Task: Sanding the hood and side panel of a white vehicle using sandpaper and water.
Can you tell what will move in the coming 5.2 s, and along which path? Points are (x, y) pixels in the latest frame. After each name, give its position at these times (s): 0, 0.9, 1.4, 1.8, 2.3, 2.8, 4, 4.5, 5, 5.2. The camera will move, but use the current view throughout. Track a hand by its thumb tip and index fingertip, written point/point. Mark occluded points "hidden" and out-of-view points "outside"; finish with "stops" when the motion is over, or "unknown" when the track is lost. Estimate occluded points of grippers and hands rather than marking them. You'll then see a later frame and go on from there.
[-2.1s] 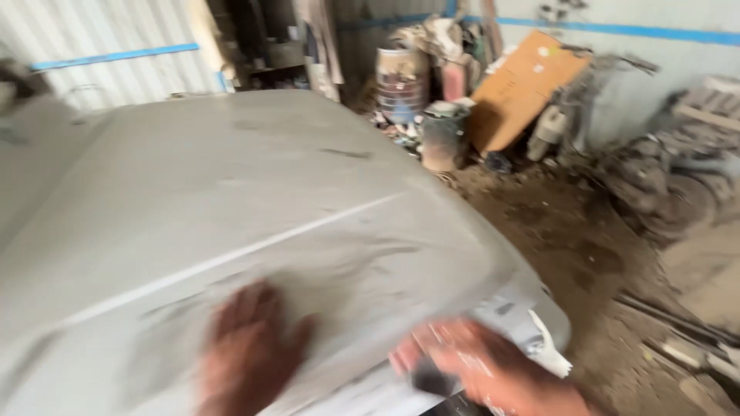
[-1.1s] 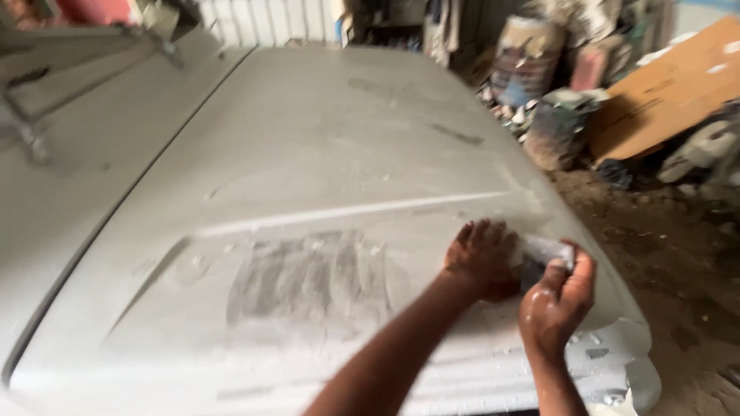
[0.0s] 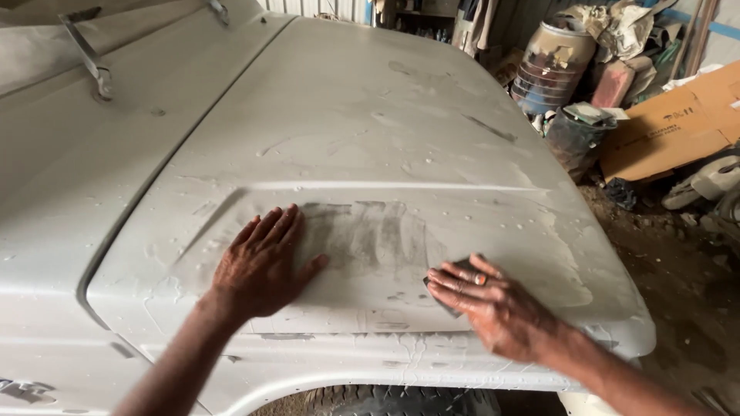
dark grey sandpaper piece: (458, 281) (457, 229) (449, 208) (432, 212) (438, 225) (422, 252) (407, 247) (368, 207) (349, 227) (353, 270)
left hand: (327, 261)/(305, 210) (317, 248)/(296, 212) (294, 235)/(293, 209) (296, 230)/(276, 194) (299, 229)/(276, 194) (300, 229)/(277, 193) (292, 230)/(272, 190) (268, 221)/(268, 195) (278, 231)/(267, 196) (294, 248)/(282, 206)
right hand: (468, 291)/(432, 282) (477, 254)/(424, 251) (453, 242)/(415, 221) (445, 249)/(401, 232) (445, 265)/(402, 238) (426, 271)/(388, 254) (420, 279)/(378, 258) (373, 251)/(336, 226) (356, 266)/(319, 235) (364, 291)/(335, 269)

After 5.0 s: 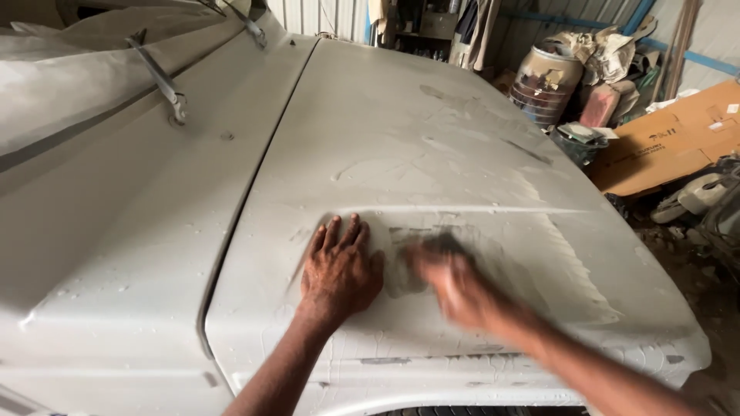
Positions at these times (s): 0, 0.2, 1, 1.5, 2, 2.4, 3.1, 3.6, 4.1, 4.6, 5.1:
dark grey sandpaper piece: (439, 247) (453, 287) (473, 240) (401, 277) (397, 254) (411, 256) (445, 227) (384, 226) (401, 223) (428, 227) (405, 227)
left hand: (379, 252)/(359, 219) (396, 267)/(374, 228) (383, 340)/(364, 272) (341, 296)/(320, 245) (353, 281)/(330, 236) (356, 280)/(333, 236) (351, 276)/(329, 234) (321, 261)/(320, 230) (311, 264)/(316, 227) (312, 264)/(316, 230) (319, 269)/(313, 230)
right hand: (448, 283)/(411, 255) (466, 306)/(435, 286) (477, 260)/(454, 225) (416, 313)/(392, 291) (414, 296)/(380, 271) (423, 290)/(409, 279) (412, 250)/(412, 228) (379, 234)/(386, 218) (384, 238)/(393, 223) (411, 241)/(411, 217) (397, 232)/(405, 227)

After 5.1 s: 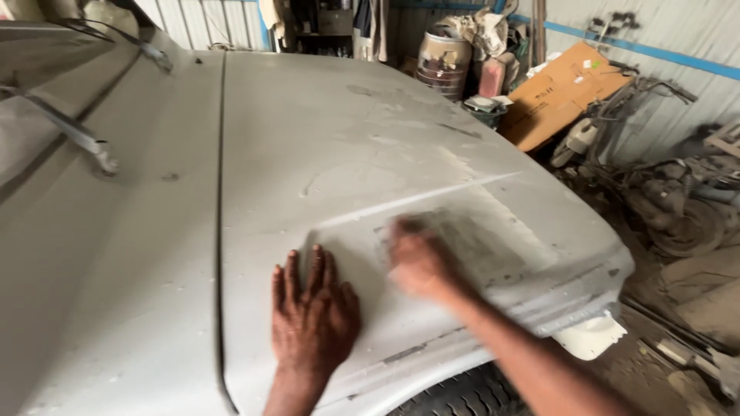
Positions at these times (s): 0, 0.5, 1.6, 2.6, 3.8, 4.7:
dark grey sandpaper piece: (406, 228) (503, 222) (563, 218) (586, 240) (640, 361) (605, 297)
left hand: (344, 290)/(322, 252) (455, 274)/(411, 233) (499, 335)/(476, 254) (524, 324)/(491, 246) (613, 278)/(615, 239) (599, 292)/(607, 245)
right hand: (401, 234)/(404, 227) (501, 227)/(498, 216) (580, 215)/(580, 221) (595, 234)/(589, 229) (669, 367)/(642, 352) (611, 311)/(622, 275)

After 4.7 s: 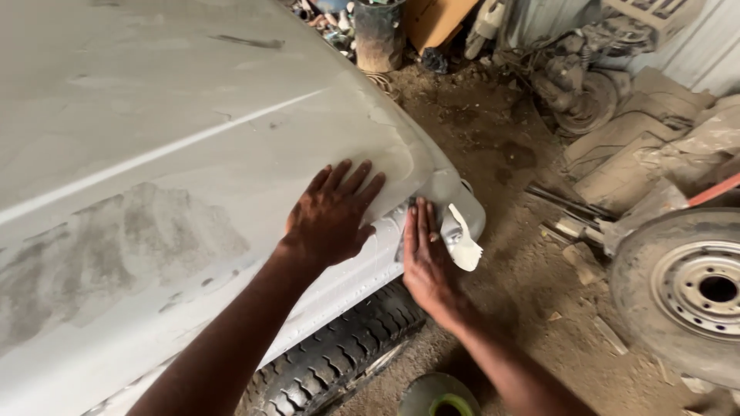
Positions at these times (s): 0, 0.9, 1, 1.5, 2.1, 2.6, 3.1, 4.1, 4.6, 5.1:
dark grey sandpaper piece: (409, 229) (412, 240) (436, 211) (414, 236) (409, 237) (441, 210) (416, 235) (445, 205) (410, 242) (478, 306)
left hand: (374, 235)/(379, 175) (378, 229)/(383, 173) (377, 229)/(382, 174) (376, 230)/(382, 174) (377, 256)/(384, 173) (377, 253)/(388, 173) (377, 251)/(385, 176) (379, 251)/(386, 176) (380, 250)/(386, 180) (416, 285)/(422, 228)
right hand: (420, 243)/(423, 201) (421, 240)/(420, 207) (433, 225)/(432, 192) (425, 236)/(420, 204) (426, 233)/(420, 203) (439, 221)/(447, 185) (414, 246)/(428, 213) (434, 217)/(439, 189) (432, 244)/(423, 207) (476, 325)/(470, 316)

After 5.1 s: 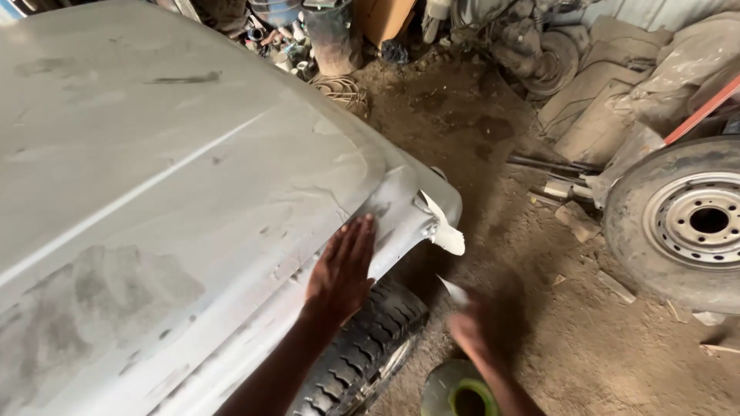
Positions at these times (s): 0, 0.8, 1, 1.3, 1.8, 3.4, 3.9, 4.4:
dark grey sandpaper piece: (454, 291) (414, 223) (401, 219) (394, 217) (405, 195) (478, 393) hidden hidden
left hand: (378, 285)/(370, 229) (364, 289)/(364, 229) (362, 292)/(361, 230) (355, 292)/(359, 228) (356, 290)/(358, 226) (405, 218)/(411, 173) unknown
right hand: (456, 311)/(449, 303) (405, 207)/(407, 209) (388, 211)/(388, 219) (384, 207)/(385, 221) (381, 199)/(385, 209) (481, 397)/(478, 394) unknown

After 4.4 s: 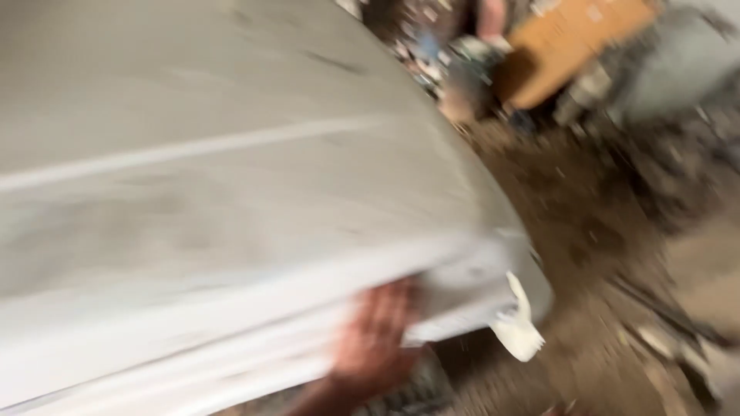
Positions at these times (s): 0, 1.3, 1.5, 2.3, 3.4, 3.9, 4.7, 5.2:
dark grey sandpaper piece: hidden hidden outside outside (684, 322) (699, 318) (709, 330) (695, 330)
left hand: (436, 342)/(426, 290) (660, 320)/outside (545, 326)/(616, 332) (699, 415)/outside (650, 311)/(738, 267) (654, 301)/(737, 262) (651, 327)/(733, 284) (660, 302)/outside

